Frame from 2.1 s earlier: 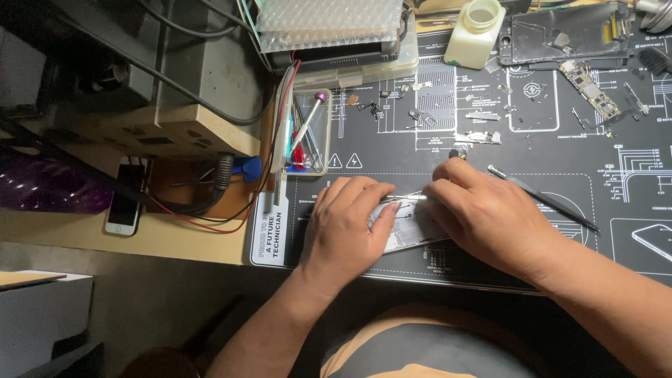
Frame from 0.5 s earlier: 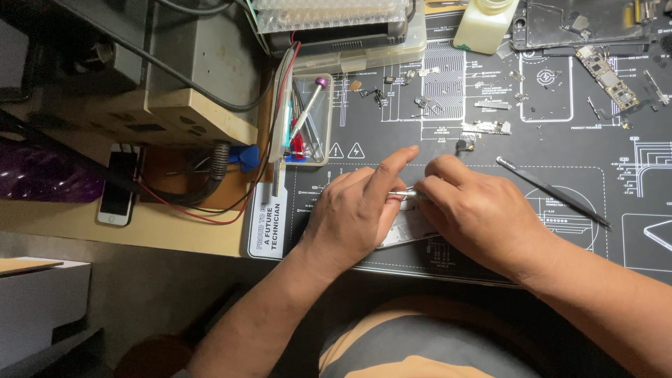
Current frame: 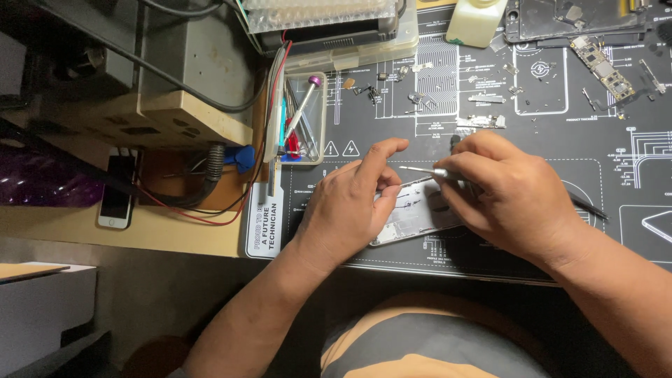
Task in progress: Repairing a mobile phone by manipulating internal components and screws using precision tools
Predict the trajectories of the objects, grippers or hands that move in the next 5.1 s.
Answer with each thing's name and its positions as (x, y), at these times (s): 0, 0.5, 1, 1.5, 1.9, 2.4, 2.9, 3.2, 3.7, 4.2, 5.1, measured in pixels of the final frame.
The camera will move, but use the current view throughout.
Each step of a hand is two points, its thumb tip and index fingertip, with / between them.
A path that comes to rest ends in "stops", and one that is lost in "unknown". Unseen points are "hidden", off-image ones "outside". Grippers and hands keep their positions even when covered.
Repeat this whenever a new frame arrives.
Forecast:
silver phone back housing: (413, 211) (417, 207) (416, 207) (415, 206) (415, 207) (415, 207) (413, 207) (414, 206) (401, 200) (396, 202) (394, 202)
silver precision screwdriver: (446, 174) (435, 221) (430, 225) (433, 223) (429, 222) (430, 222) (429, 220) (428, 220) (468, 140) (436, 145) (445, 202)
left hand: (389, 192)/(403, 147) (388, 191)/(406, 146) (389, 192)/(407, 149) (390, 191)/(404, 152) (387, 194)/(410, 159) (393, 188)/(408, 166) (390, 193)/(404, 161) (395, 191)/(403, 171) (367, 194)/(365, 186) (366, 193)/(362, 188) (352, 168)/(353, 160)
right hand: (441, 181)/(442, 169) (444, 215)/(424, 194) (441, 217)/(416, 189) (444, 215)/(419, 191) (443, 217)/(417, 188) (443, 218)/(421, 188) (444, 218)/(417, 188) (445, 218)/(418, 188) (476, 160)/(472, 138) (440, 155)/(448, 150) (442, 217)/(434, 197)

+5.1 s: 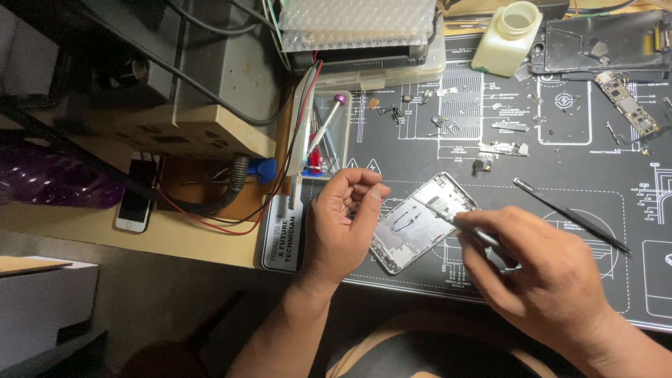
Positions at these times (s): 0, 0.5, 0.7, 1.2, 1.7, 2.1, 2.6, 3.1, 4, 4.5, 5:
silver precision screwdriver: (470, 230) (440, 222) (439, 221) (441, 220) (437, 218) (437, 218) (437, 217) (447, 219) (443, 233) stops
left hand: (378, 190)/(378, 182) (376, 181)/(397, 188) (378, 180)/(393, 188) (375, 182)/(389, 184) (372, 181)/(385, 180) (372, 181)/(386, 180) (372, 181)/(385, 180) (367, 179)/(386, 176) (396, 212)/(405, 203) stops
right hand: (467, 244)/(460, 224) (440, 237)/(437, 218) (438, 234)/(435, 215) (437, 232)/(434, 212) (433, 234)/(429, 212) (433, 233)/(429, 209) (431, 230)/(429, 208) (441, 235)/(439, 211) (453, 253)/(451, 230) stops

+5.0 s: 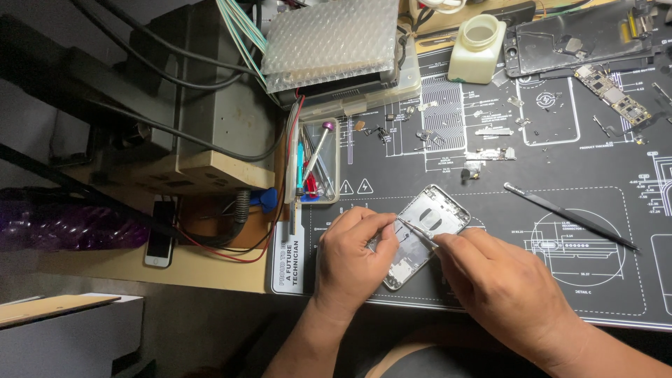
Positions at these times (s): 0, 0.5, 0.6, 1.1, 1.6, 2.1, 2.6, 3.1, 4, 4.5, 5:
silver phone back housing: (418, 236) (418, 236) (418, 236) (410, 220) (408, 215) (406, 214) (399, 203) (396, 195) stops
silver precision screwdriver: (435, 244) (437, 245) (435, 244) (417, 223) (420, 221) (413, 215) (415, 203) (408, 195) stops
left hand: (386, 227)/(393, 219) (386, 225)/(394, 217) (386, 226)/(394, 218) (377, 216)/(384, 205) (377, 213)/(381, 202) (377, 212)/(381, 202) (369, 205)/(374, 195) (369, 200)/(374, 187) stops
right hand: (449, 261)/(442, 238) (435, 253)/(455, 250) (447, 253)/(460, 261) (444, 247)/(443, 244) (426, 234)/(435, 228) (434, 237)/(435, 229) (423, 216)/(443, 213) (418, 218)/(433, 204) (421, 203)/(433, 201) (414, 216)/(423, 196) (422, 204)/(422, 198)

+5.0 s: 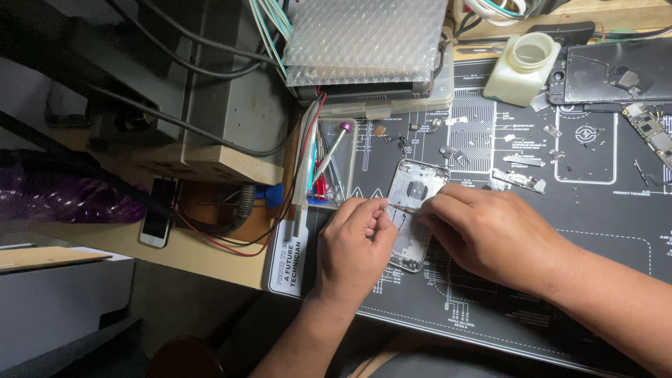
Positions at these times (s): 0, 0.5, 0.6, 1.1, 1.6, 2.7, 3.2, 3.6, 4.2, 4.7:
silver phone back housing: (410, 215) (408, 215) (409, 214) (406, 215) (398, 227) (387, 231) (405, 252) stops
silver precision screwdriver: (422, 213) (420, 212) (424, 214) (417, 221) (478, 180) (460, 178) (463, 189) (457, 192) stops
left hand: (378, 217)/(387, 203) (379, 217)/(387, 202) (378, 217)/(386, 204) (374, 217)/(382, 200) (364, 224)/(376, 211) (373, 208)/(381, 200) (393, 185)/(412, 177) (399, 171)/(422, 174) stops
right hand: (435, 226)/(436, 220) (429, 222)/(443, 220) (420, 233)/(439, 216) (423, 237)/(441, 234) (482, 198)/(487, 184) (470, 197)/(479, 192) (474, 200)/(470, 190) (477, 206)/(464, 192) (480, 207)/(463, 193) (486, 207)/(463, 200)

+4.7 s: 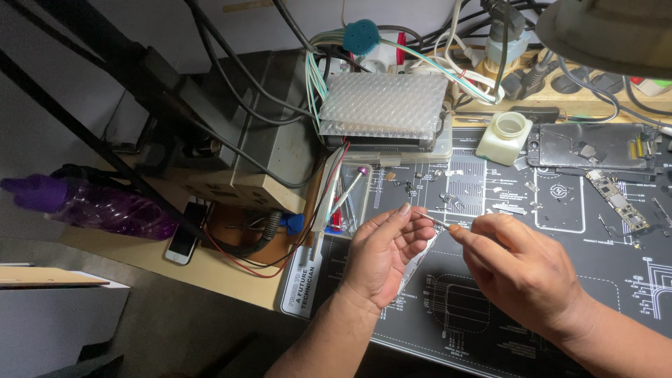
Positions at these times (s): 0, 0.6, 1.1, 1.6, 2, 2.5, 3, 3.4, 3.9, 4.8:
silver phone back housing: (414, 262) (414, 262) (404, 247) (405, 248) (405, 248) (406, 249) (405, 246) (400, 245) stops
silver precision screwdriver: (453, 228) (440, 245) (413, 261) (409, 260) (409, 260) (409, 259) (418, 261) stops
left hand: (407, 206)/(423, 213) (362, 242)/(365, 236) (400, 289)/(373, 247) (400, 286)/(376, 249) (399, 286)/(375, 248) (400, 285)/(377, 248) (411, 286)/(379, 253) (414, 284)/(378, 253) (410, 286)/(376, 251) (403, 283)/(375, 251)
right hand: (474, 238)/(455, 230) (451, 258)/(439, 243) (425, 278)/(411, 262) (422, 280)/(410, 265) (422, 281)/(410, 264) (420, 279)/(407, 257) (413, 282)/(430, 266) (420, 281)/(434, 276) (422, 281)/(432, 280) (408, 279)/(430, 272)

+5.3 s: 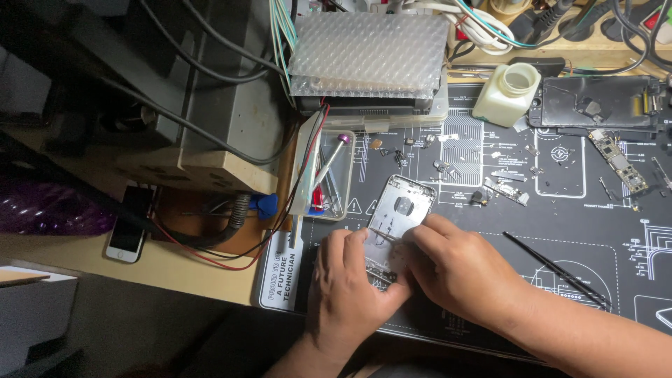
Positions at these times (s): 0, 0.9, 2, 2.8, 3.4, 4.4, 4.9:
silver phone back housing: (396, 231) (450, 272) (450, 263) (450, 263) (450, 263) (437, 257) (431, 258)
silver precision screwdriver: (401, 243) (447, 185) (478, 203) (496, 208) (489, 208) (464, 237) (450, 238)
tiny metal bracket: hidden hidden (439, 212) (445, 209) (448, 197) (438, 226) (428, 226)
left hand: (405, 274)/(366, 235) (414, 291)/(418, 249) (434, 220)/(448, 208) (437, 207)/(438, 208) (424, 224)/(435, 208) (423, 233)/(423, 231) (418, 231)/(416, 231)
right hand: (413, 264)/(420, 255) (465, 195)/(469, 187) (454, 206)/(461, 229) (459, 213)/(459, 225) (465, 207)/(461, 223) (461, 247)/(453, 219) (447, 248)/(444, 231)

